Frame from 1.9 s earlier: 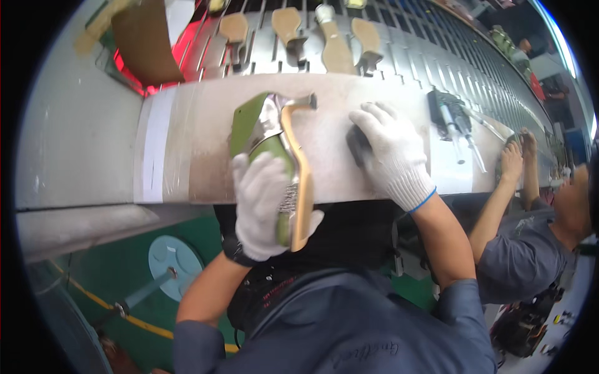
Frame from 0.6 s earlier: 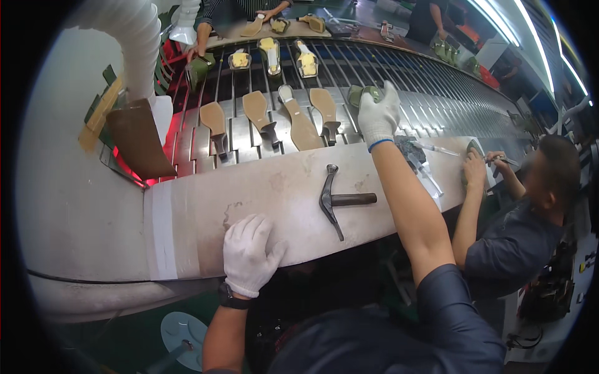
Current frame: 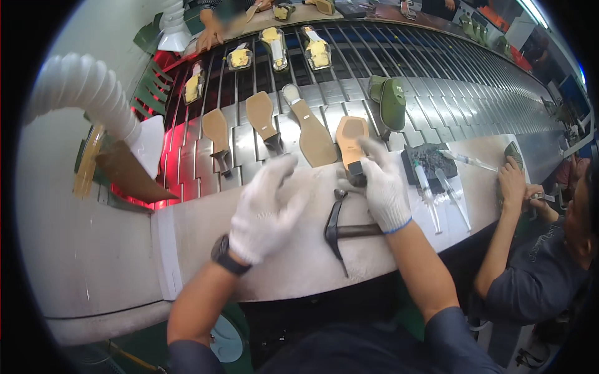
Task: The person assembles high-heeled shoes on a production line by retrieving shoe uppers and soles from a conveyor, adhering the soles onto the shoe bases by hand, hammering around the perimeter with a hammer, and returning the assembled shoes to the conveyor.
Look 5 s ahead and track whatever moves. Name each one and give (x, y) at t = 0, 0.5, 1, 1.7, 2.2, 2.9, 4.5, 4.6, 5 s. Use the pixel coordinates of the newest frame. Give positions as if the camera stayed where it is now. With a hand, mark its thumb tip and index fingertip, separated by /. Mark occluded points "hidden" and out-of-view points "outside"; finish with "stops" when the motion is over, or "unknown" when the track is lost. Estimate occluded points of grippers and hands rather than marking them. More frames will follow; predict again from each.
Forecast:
tan sole with heel: (353, 145) (355, 130) (353, 134) (274, 209) (255, 227) (264, 216) (245, 292) (249, 285) (297, 263)
silver shoe upper on green last: (316, 50) (318, 40) (303, 56) (211, 253) (210, 259) (175, 311) (216, 319) (219, 313) (214, 297)
left hand: (304, 189)/(293, 155) (336, 58)/(302, 43) (303, 79)/(271, 60) (222, 286)/(186, 271) (217, 294)/(187, 277) (173, 313)/(149, 294) (207, 295)/(209, 232) (199, 283)/(209, 223) (177, 261)/(191, 199)
right hand: (364, 152)/(355, 141) (343, 170)/(349, 156) (338, 162)/(337, 158) (291, 248)/(289, 233) (280, 221)/(287, 246) (298, 247)/(295, 235) (247, 287)/(242, 258) (249, 278)/(245, 254) (303, 236)/(295, 234)

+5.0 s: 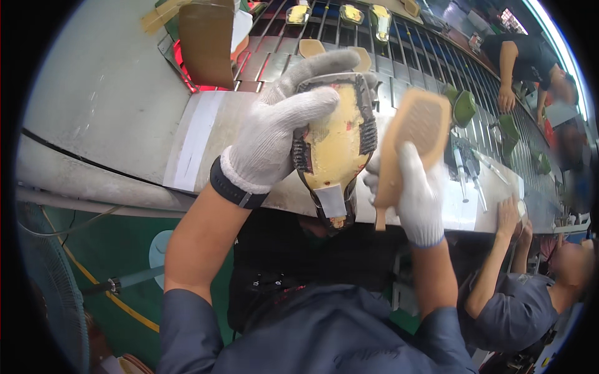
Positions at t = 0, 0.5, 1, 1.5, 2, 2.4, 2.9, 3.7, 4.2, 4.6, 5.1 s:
tan sole with heel: (410, 148) (377, 205) (374, 218) (375, 213) (384, 228) (366, 267) (377, 172) (361, 185) (286, 221) (277, 209) (275, 205)
silver shoe upper on green last: (335, 145) (351, 147) (351, 174) (357, 182) (385, 176) (339, 207) (333, 180) (315, 191) (321, 194) (317, 188) (315, 183)
left hand: (332, 86)/(352, 59) (358, 130)/(385, 105) (386, 274)/(403, 144) (405, 212)/(387, 147) (383, 179)/(404, 154) (374, 209)/(375, 186) (330, 64)/(379, 74) (344, 111)/(353, 99) (287, 151)/(293, 144) (270, 144)/(268, 130) (300, 201)/(259, 125)
right hand: (407, 138)/(385, 143) (363, 223)/(346, 208) (353, 247)/(341, 232) (350, 251)/(336, 241) (365, 245)/(354, 244) (322, 276)/(320, 264) (389, 174)/(357, 168) (366, 210)/(352, 208) (291, 248)/(308, 243) (286, 244)/(309, 238) (301, 230)/(319, 225)

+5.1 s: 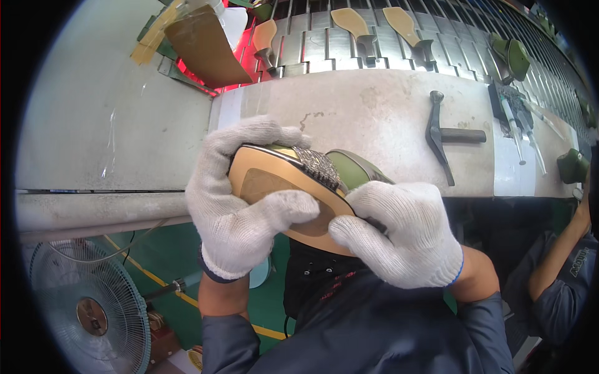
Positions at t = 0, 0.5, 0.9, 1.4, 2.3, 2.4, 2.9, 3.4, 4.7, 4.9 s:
tan sole with heel: (299, 204) (296, 199) (324, 169) (383, 138) (402, 163) (382, 158) (396, 201) (393, 185) (415, 166) (419, 167)
silver shoe upper on green last: (343, 171) (328, 162) (338, 163) (350, 164) (384, 180) (365, 174) (376, 188) (376, 178) (388, 174) (390, 174)
left hand: (321, 200)/(266, 119) (292, 163)/(256, 119) (261, 81)/(285, 46) (346, 24)/(365, 15) (292, 124)/(308, 103) (276, 94)/(324, 83) (354, 102)/(397, 111) (349, 98)/(396, 105) (416, 77)/(427, 86) (419, 79)/(425, 89)
right hand: (335, 226)/(357, 217) (327, 204)/(361, 204) (358, 190)/(374, 186) (400, 151)/(390, 163) (476, 185)/(463, 159) (428, 211)/(429, 185) (398, 175)/(394, 152) (402, 167)/(396, 133) (411, 114)/(419, 96) (412, 123)/(416, 104)

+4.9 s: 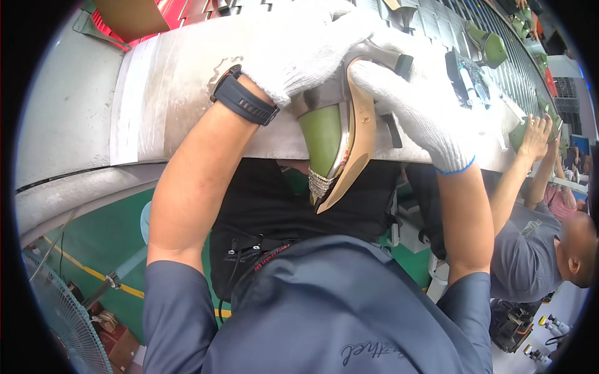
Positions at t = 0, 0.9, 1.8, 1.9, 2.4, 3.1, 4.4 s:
tan sole with heel: (360, 122) (363, 122) (365, 121) (363, 117) (268, 123) (269, 132) (296, 131)
silver shoe upper on green last: (323, 129) (328, 130) (327, 137) (326, 136) (247, 101) (250, 110) (277, 96)
left hand: (373, 20)/(377, 35) (380, 27)/(375, 33) (373, 73)/(367, 66) (372, 86)/(362, 71) (279, 154)/(212, 121) (259, 132)/(247, 122) (278, 144)/(253, 125)
right hand: (357, 68)/(363, 50) (356, 100)/(365, 87) (339, 118)/(359, 108) (339, 117)/(363, 99) (315, 107)/(296, 59) (284, 102)/(282, 84) (290, 86)/(290, 49)

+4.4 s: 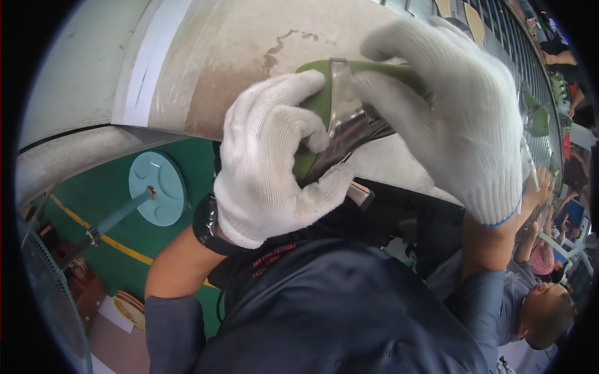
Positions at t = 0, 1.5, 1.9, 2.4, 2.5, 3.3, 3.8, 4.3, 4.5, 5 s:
cobbler's hammer: hidden (454, 127) (487, 151) (503, 109) (500, 104) (497, 135) (427, 200) (407, 201) (412, 205) (398, 212)
tan sole with heel: (360, 154) (401, 113) (408, 101) (416, 78) (419, 73) (418, 89) (396, 115) (381, 129) stops
silver shoe upper on green last: (348, 105) (390, 88) (393, 83) (397, 93) (399, 93) (401, 94) (394, 95) (385, 90) stops
left hand: (327, 154)/(311, 131) (368, 119)/(384, 46) (387, 121)/(411, 39) (378, 121)/(417, 45) (377, 123)/(416, 46) (386, 114)/(425, 39) (369, 144)/(421, 46) (362, 98)/(375, 54) (370, 102)/(379, 56) (360, 90)/(377, 51)
right hand: (369, 99)/(384, 56) (455, 138)/(463, 108) (455, 131)/(459, 102) (467, 103)/(442, 77) (468, 99)/(441, 77) (456, 133)/(456, 98) (363, 185)/(390, 149) (365, 203)/(382, 167) (366, 208)/(381, 169) (351, 197)/(372, 166)

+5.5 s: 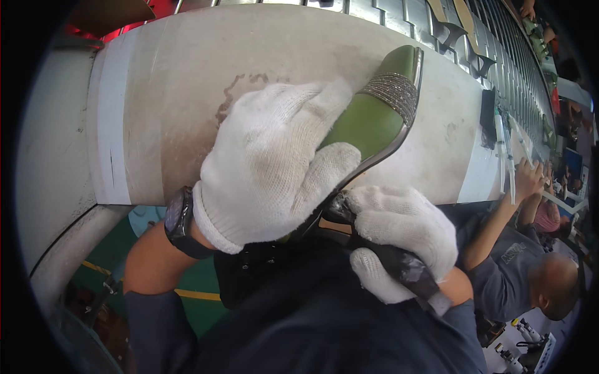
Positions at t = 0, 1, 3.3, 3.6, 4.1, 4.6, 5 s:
cobbler's hammer: (393, 254) (456, 198) (411, 204) (416, 211) (425, 206) (427, 252) (409, 275)
tan sole with heel: (354, 183) (390, 161) (354, 147) (350, 153) (347, 142) (352, 138) (354, 141)
silver shoe upper on green last: (365, 129) (379, 156) (307, 127) (307, 134) (299, 126) (304, 127) (304, 128)
left hand: (334, 146)/(343, 88) (371, 192)/(391, 84) (356, 200)/(350, 185) (349, 202)/(342, 188) (336, 200)/(343, 191) (327, 199)/(346, 191) (333, 203)/(346, 191)
right hand: (352, 248)/(360, 220) (438, 206)/(443, 173) (391, 181)/(405, 161) (398, 206)/(383, 193) (396, 220)/(389, 185) (392, 258)/(395, 231) (371, 281)/(377, 262)

